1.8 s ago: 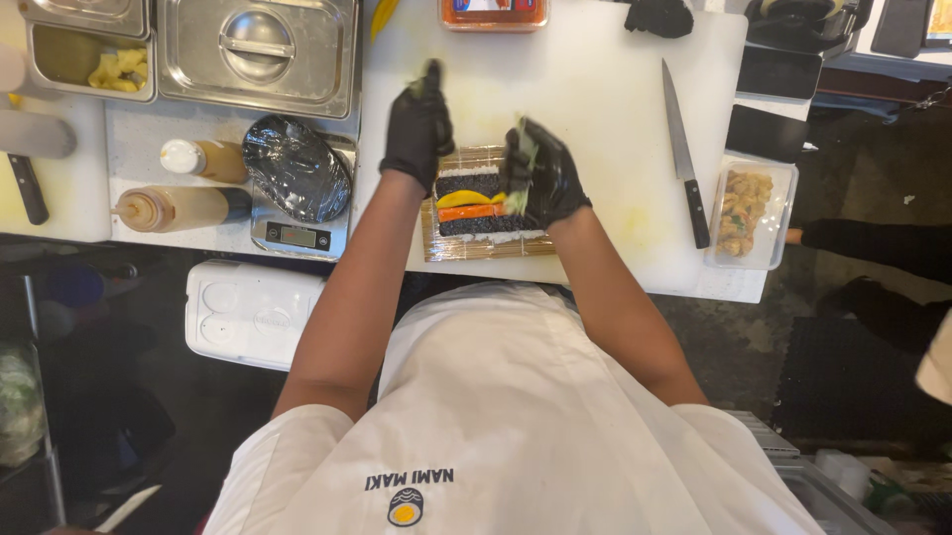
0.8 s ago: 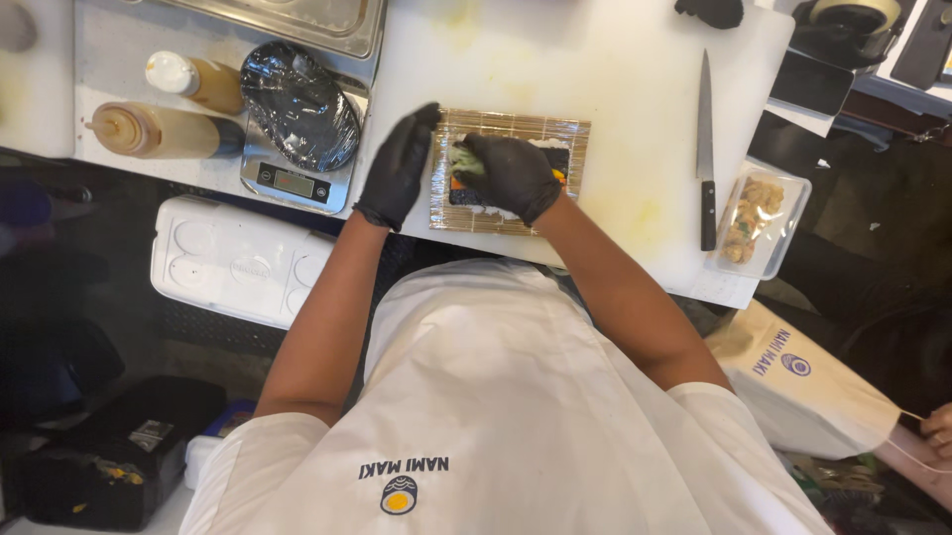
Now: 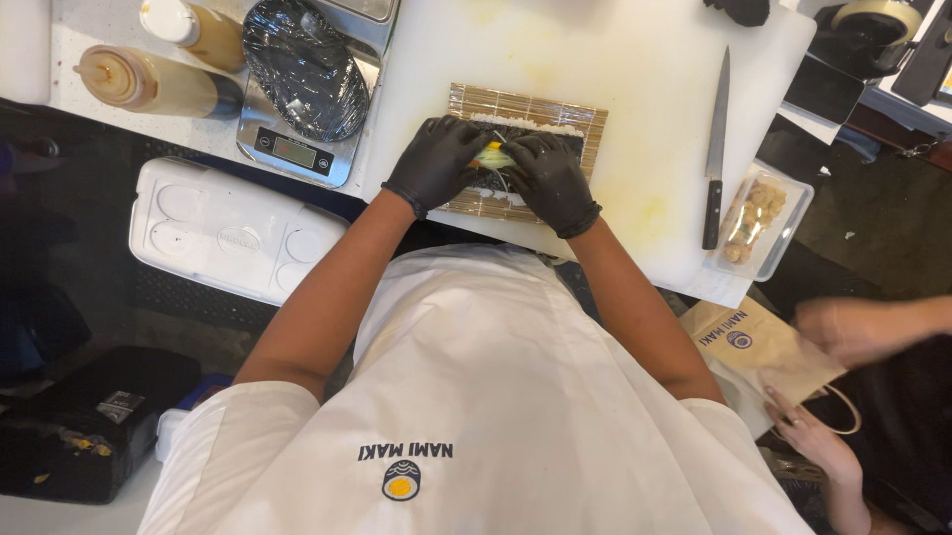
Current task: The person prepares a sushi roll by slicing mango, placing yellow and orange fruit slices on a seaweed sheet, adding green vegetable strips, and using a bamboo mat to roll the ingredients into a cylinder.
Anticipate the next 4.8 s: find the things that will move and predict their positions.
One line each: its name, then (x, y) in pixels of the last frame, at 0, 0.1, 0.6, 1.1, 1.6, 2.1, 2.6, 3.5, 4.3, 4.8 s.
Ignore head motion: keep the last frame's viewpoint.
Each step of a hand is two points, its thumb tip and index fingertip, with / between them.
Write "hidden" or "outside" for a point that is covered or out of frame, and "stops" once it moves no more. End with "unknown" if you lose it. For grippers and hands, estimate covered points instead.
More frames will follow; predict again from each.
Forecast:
bunch of green cucumber strips: (491, 158) (493, 158) (493, 157) (493, 158) (497, 158) (492, 158) (468, 158) stops
left hand: (481, 177)/(492, 133) (481, 178)/(489, 134) (488, 173)/(486, 128) (477, 176)/(488, 134) (490, 181)/(491, 129) (486, 172)/(494, 136) (435, 159)/(413, 100) (415, 156)/(396, 100) (427, 165)/(402, 100) (432, 167)/(404, 104)
right hand: (507, 173)/(505, 141) (507, 177)/(508, 139) (505, 176)/(501, 136) (519, 171)/(515, 153) (515, 180)/(512, 146) (506, 175)/(503, 146) (509, 36)/outside outside outside outside

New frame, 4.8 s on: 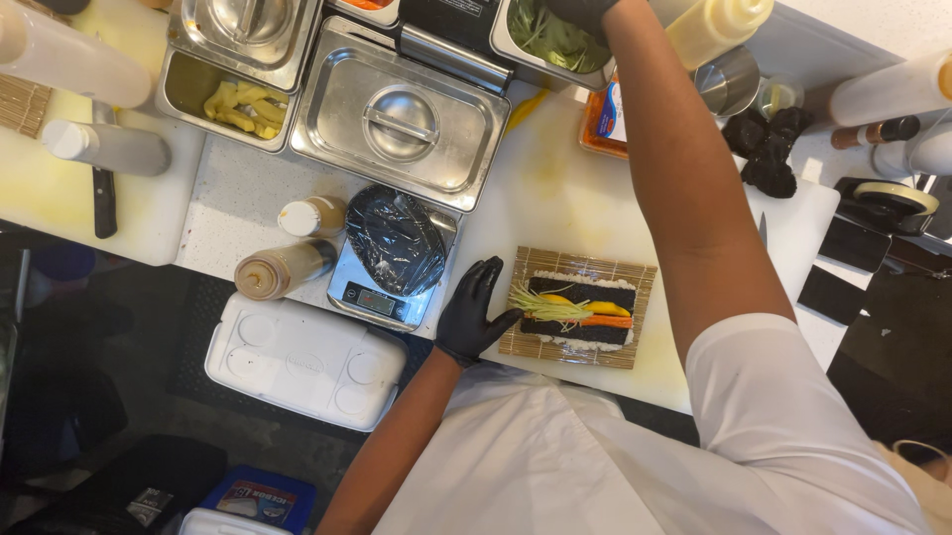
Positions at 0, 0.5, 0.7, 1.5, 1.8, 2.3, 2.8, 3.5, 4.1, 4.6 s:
bunch of green cucumber strips: (546, 306) (546, 306) (546, 306) (546, 306) (546, 306) (546, 306) (546, 306) (564, 307) (579, 309) (582, 307)
left hand: (520, 312)/(498, 261) (521, 316)/(499, 259) (520, 312)/(501, 258) (521, 303)/(504, 254) (520, 301)/(504, 253) (519, 295)/(505, 251) (515, 297)/(508, 260) (605, 335)/(607, 290) (574, 333)/(578, 292) (587, 337)/(587, 281)
right hand: (544, 28)/(560, 10) (538, 33)/(555, 8) (531, 27)/outside (551, 2)/(564, 6) (551, 5)/(565, 6) (563, 22)/(581, 18) unknown

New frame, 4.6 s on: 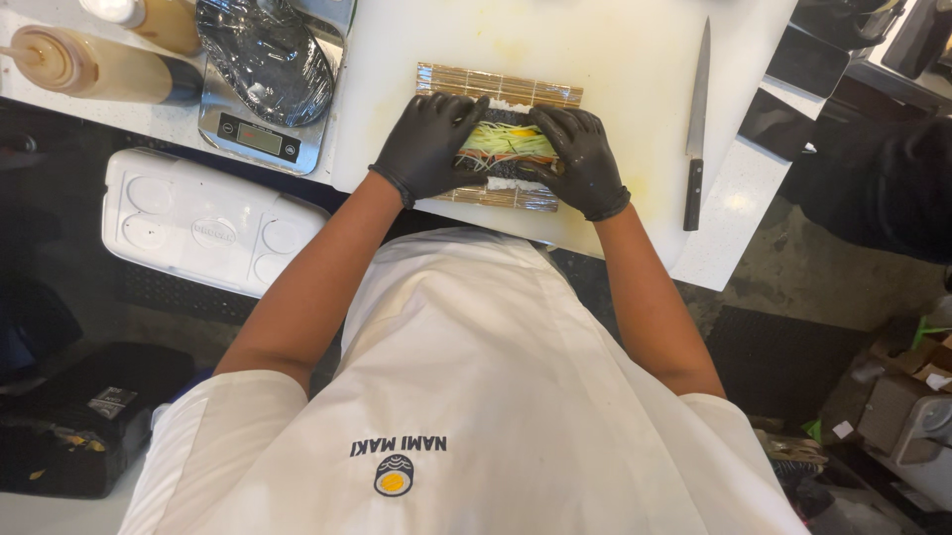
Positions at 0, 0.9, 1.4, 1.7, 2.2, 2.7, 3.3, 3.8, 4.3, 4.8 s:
bamboo sushi mat: (494, 137) (493, 134) (493, 134) (495, 131) (498, 122) (497, 118) (495, 119) (494, 130) stops
seaweed and rice sushi roll: (503, 146) (503, 146) (493, 140) (495, 137) (497, 131) (497, 130) (501, 123) (499, 126) (488, 123) (489, 122)
bunch of green cucumber strips: (482, 141) (457, 134) (457, 134) (486, 140) (494, 143) (490, 142) hidden hidden hidden hidden
left hand: (486, 175)/(484, 103) (461, 206)/(459, 172) (457, 178)/(462, 162) (467, 167)/(469, 160) (463, 151)/(483, 126) (469, 154)/(492, 118) (468, 152)/(492, 136) (454, 150)/(473, 132) (451, 146)/(454, 130) (452, 129)/(450, 119)
right hand: (519, 163)/(526, 114) (512, 207)/(509, 179) (504, 185)/(499, 159) (509, 190)/(512, 142) (511, 176)/(510, 135) (513, 173)/(509, 133) (514, 164)/(502, 133) (522, 156)/(513, 135) (521, 147)/(521, 131) (517, 158)/(523, 130)

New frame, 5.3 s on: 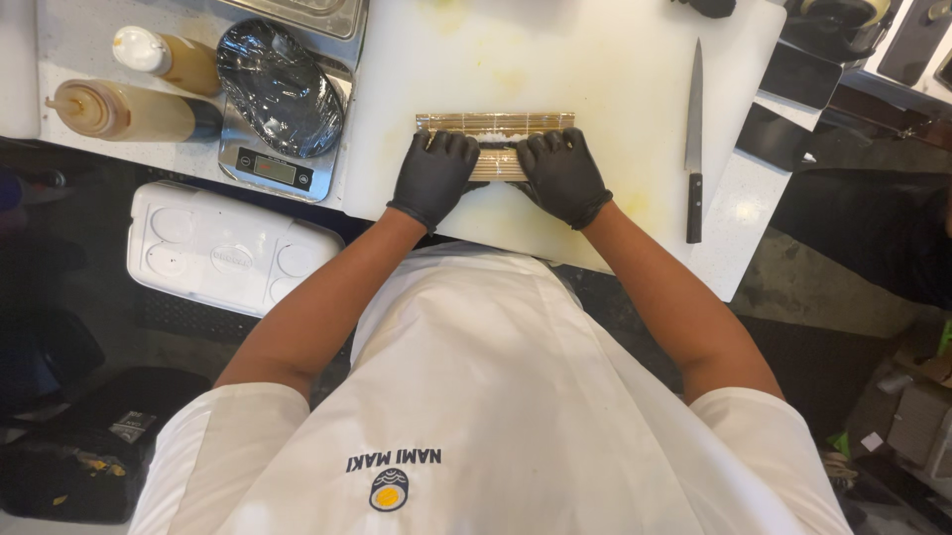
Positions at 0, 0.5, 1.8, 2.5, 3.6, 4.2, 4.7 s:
seaweed and rice sushi roll: (497, 144) (496, 147) (501, 166) (496, 157) stops
left hand: (473, 178)/(468, 147) (477, 181)/(457, 154) (461, 198)/(458, 140) (466, 194)/(475, 125) (459, 191)/(484, 147) (449, 187)/(464, 151) (446, 152)/(447, 138)
right hand: (516, 184)/(522, 145) (518, 188)/(529, 152) (548, 191)/(548, 180) (526, 186)/(523, 166) (524, 182)/(526, 165) (524, 176)/(520, 158) (510, 186)/(514, 145)

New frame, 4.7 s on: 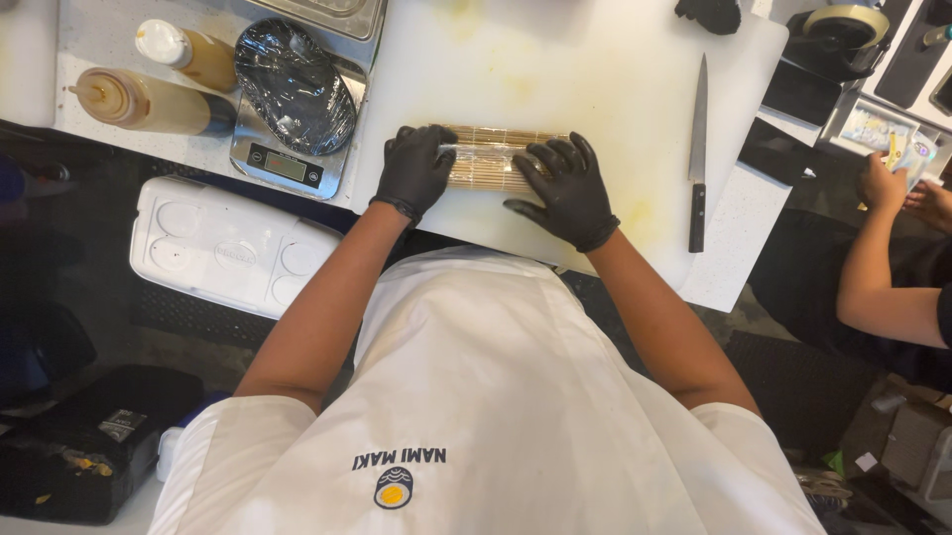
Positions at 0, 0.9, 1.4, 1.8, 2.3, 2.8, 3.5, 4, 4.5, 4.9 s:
seaweed and rice sushi roll: (502, 160) (504, 162) (501, 164) (507, 162) (507, 161) (508, 169) (499, 167) (483, 152) (497, 156) hidden
left hand: (454, 156)/(455, 142) (479, 198)/(459, 161) (475, 196)/(454, 165) (465, 205)/(443, 161) (464, 205)/(449, 141) (473, 189)/(480, 167) (459, 185)/(470, 171) (460, 185)/(464, 162) (455, 175)/(469, 170) (473, 179)/(484, 175)
right hand: (515, 191)/(521, 151) (530, 201)/(543, 166) (531, 199)/(545, 171) (536, 200)/(567, 147) (561, 190)/(579, 157) (545, 217)/(538, 190) (524, 195)/(512, 168) (494, 189)/(486, 162) (514, 196)/(504, 163) (528, 193)/(520, 171)

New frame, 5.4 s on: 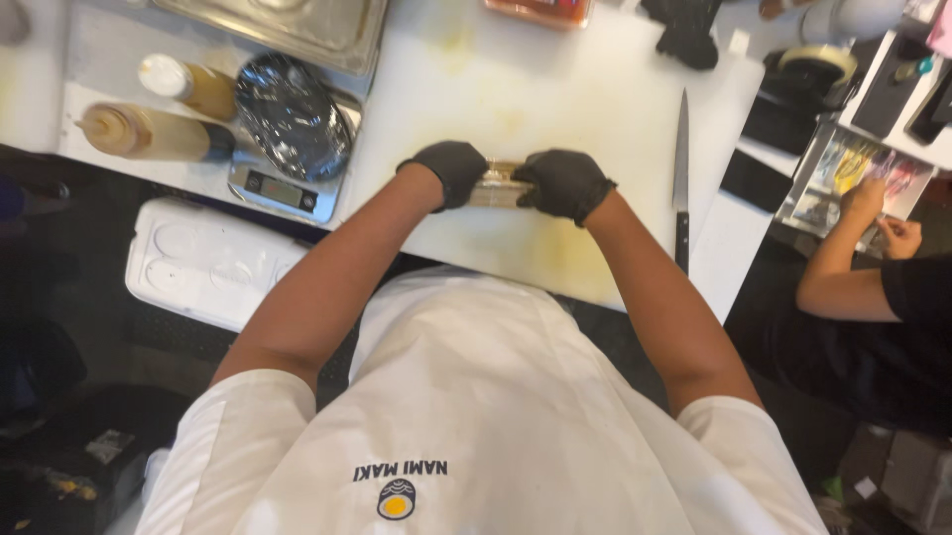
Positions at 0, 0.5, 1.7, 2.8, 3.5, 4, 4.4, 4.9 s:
bamboo sushi mat: (500, 183) (497, 175) (487, 158) (490, 160) (487, 226) (490, 233) (506, 258) (502, 237)
seaweed and rice sushi roll: hidden hidden hidden hidden (498, 199) (502, 187) (507, 187) (497, 178)
left hand: (456, 184)/(466, 185) (471, 195)/(489, 141) (453, 176)/(454, 171) (428, 149)/(408, 154) (474, 217)/(479, 160) (501, 205)/(496, 173) (503, 207)/(500, 173) (439, 273)/(461, 205)
right hand: (518, 203)/(515, 183) (508, 162)/(505, 159) (513, 194)/(520, 186) (541, 170)/(582, 142) (551, 255)/(542, 238) (542, 263)/(529, 248) (571, 273)/(556, 257) (578, 241)/(566, 217)

